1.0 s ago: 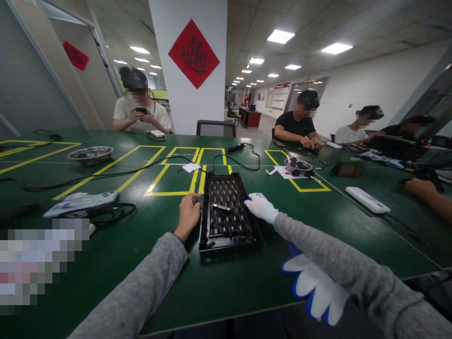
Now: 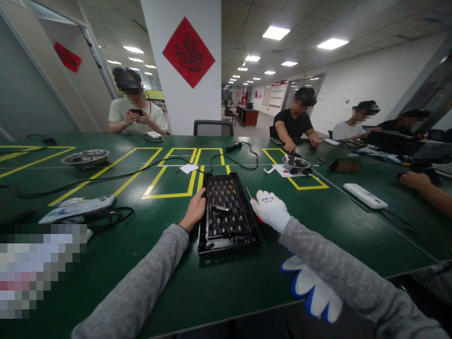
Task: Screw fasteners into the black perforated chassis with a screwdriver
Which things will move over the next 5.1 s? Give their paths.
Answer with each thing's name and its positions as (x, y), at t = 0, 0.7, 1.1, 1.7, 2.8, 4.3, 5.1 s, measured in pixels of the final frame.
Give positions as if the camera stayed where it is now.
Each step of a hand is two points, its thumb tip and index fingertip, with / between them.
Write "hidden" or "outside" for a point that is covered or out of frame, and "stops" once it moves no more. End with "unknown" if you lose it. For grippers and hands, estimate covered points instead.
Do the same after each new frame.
small metal connector strip: (222, 208) (222, 200) (225, 203) (219, 203) (220, 235) stops
right hand: (251, 200)/(257, 197) (229, 200)/(225, 197) (233, 205)/(230, 193) (224, 201)/(225, 202) (226, 230)/(226, 230) (236, 237)/(224, 227) (229, 239)/(222, 229)

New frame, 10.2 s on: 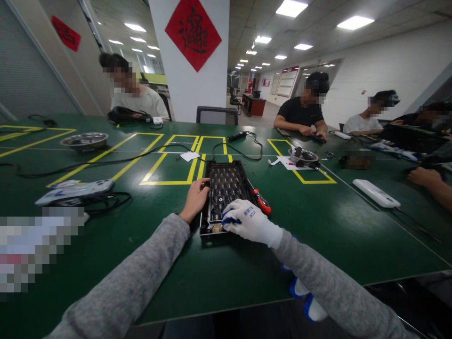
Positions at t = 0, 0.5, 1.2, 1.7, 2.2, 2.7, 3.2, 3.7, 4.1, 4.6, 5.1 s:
small silver screw: (220, 200) (220, 200) (220, 200) (218, 199) hidden hidden hidden hidden hidden hidden (211, 224)
right hand: (225, 227)/(224, 223) (228, 227)/(224, 224) (240, 193)/(240, 186) (219, 199)/(221, 196) unknown

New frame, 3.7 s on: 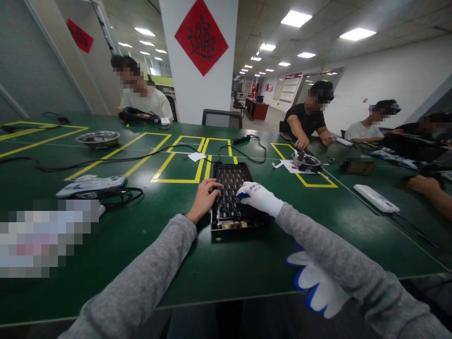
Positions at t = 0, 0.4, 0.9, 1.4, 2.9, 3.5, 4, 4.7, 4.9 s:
small silver screw: hidden hidden hidden (222, 220) (230, 194) (220, 218) (221, 221) (220, 220) hidden
left hand: (217, 191)/(222, 188) (217, 191)/(222, 187) (217, 191)/(222, 187) (217, 191)/(222, 187) (230, 196)/(230, 194) (210, 181)/(217, 181) stops
right hand: (242, 201)/(238, 198) (241, 200)/(242, 200) (236, 199)/(239, 199) (222, 212)/(226, 212) (232, 195)/(233, 194) (225, 217)/(225, 216) (224, 221)/(224, 220) (225, 225)/(225, 219) (226, 214)/(227, 210)

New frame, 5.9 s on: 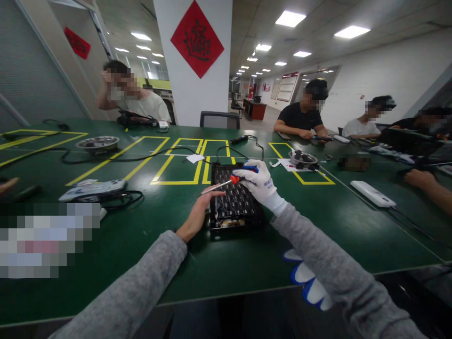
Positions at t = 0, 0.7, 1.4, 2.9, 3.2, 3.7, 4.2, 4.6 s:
red and black screwdriver: (239, 178) (246, 175) (242, 172) (250, 177) (249, 177) (245, 174) (238, 174) (241, 172)
left hand: (212, 197)/(224, 195) (230, 193)/(230, 204) (229, 202)/(230, 209) (228, 205)/(227, 214) (230, 209)/(228, 209) (229, 212)/(229, 212) stops
right hand: (244, 181)/(237, 172) (253, 175)/(263, 156) (243, 178)/(234, 179) (240, 184)/(233, 180) (241, 183)/(231, 180) (241, 183)/(233, 178) (242, 183)/(235, 180) (240, 184)/(235, 181)

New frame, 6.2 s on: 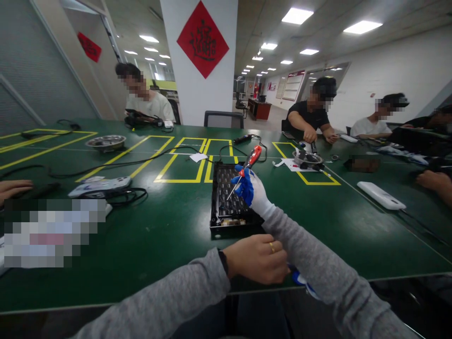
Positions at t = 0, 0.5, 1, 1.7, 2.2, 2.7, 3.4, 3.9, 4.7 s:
red and black screwdriver: (248, 164) (246, 166) (246, 165) (239, 168) (238, 169) (238, 171) stops
right hand: (247, 170)/(238, 168) (245, 174)/(237, 171) (245, 175)/(235, 171) (240, 179)/(231, 178) (238, 180)/(229, 180) (236, 183)/(226, 181) stops

